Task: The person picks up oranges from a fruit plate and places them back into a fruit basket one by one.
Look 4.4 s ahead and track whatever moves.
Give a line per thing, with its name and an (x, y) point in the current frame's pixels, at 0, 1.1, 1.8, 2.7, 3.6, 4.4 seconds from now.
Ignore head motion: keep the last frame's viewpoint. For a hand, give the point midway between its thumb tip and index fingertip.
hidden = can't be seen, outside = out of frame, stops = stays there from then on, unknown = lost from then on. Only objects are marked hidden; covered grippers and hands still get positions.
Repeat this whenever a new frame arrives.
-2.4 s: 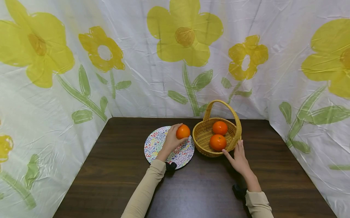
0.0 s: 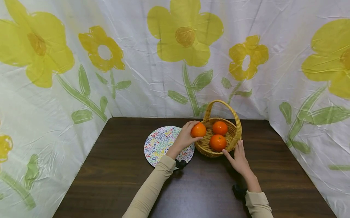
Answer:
orange: (199, 131) (203, 134) (204, 136) stops
left hand: (199, 130) (204, 133) (204, 136) stops

